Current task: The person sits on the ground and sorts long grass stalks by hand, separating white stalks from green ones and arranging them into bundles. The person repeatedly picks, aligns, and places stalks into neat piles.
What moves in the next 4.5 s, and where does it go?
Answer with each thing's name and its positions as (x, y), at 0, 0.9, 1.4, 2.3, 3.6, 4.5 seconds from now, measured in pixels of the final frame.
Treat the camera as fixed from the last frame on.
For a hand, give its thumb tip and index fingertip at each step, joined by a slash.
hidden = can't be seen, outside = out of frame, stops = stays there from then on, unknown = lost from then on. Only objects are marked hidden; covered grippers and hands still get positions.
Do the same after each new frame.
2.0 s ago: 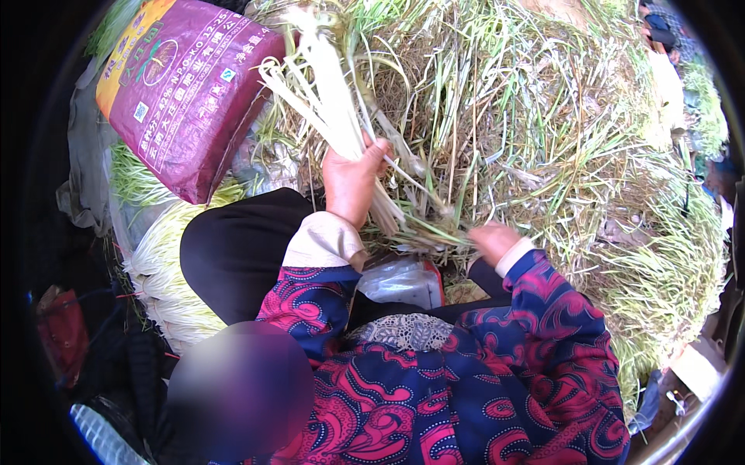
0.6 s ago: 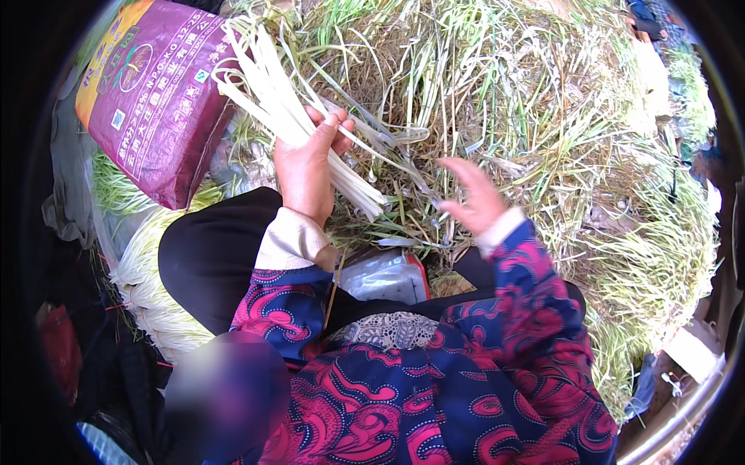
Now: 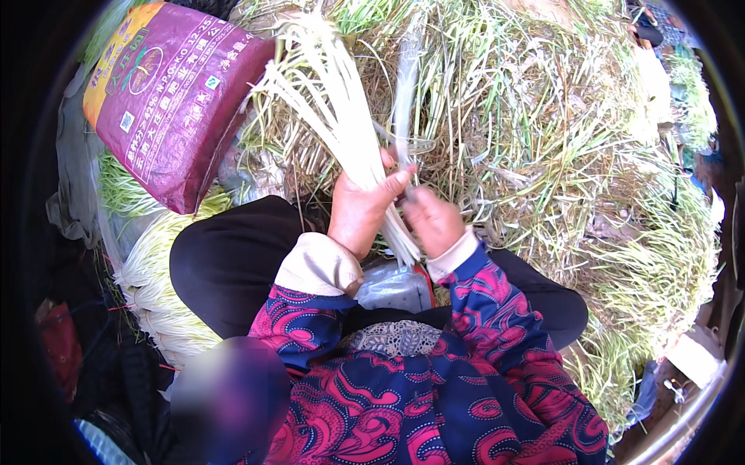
bundle of white stalks: (353, 145) (353, 173) (369, 141) (362, 149) (386, 147) (361, 141)
pale green leafy stalk: hidden hidden hidden (536, 74) (421, 130) (386, 135)
left hand: (402, 171)/(389, 156) (395, 189)/(387, 187) (415, 173)/(410, 163) (400, 164)/(393, 162) (420, 181)/(417, 175) (401, 157)/(389, 147)
right hand: (411, 203)/(405, 195) (533, 224)/(519, 210) (498, 126)/(496, 114) (537, 153)/(532, 145) (426, 177)/(430, 168) (482, 181)/(488, 166)

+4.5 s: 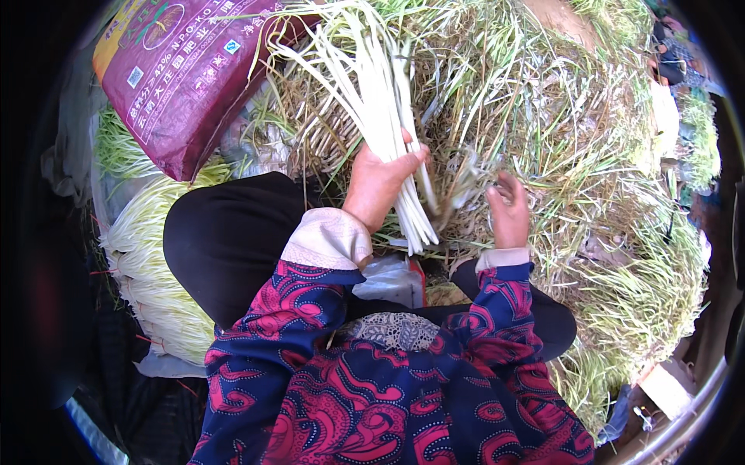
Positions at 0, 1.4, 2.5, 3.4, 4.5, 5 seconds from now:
bundle of white stalks: (383, 130) (354, 123) (272, 118) (359, 132) (381, 140) (386, 137)
pale green leafy stalk: (410, 128) (390, 145) (373, 130) (482, 115) hidden hidden
left hand: (422, 153)/(410, 140) (383, 131)/(380, 127) (317, 95)/(310, 93) (401, 143)/(385, 127) (421, 155)/(417, 146) (428, 161)/(418, 158)
right hand: (493, 188)/(500, 174) (463, 180)/(467, 153) (538, 212)/(543, 211) (467, 196)/(460, 200) (516, 171)/(519, 161) (488, 149)/(490, 147)

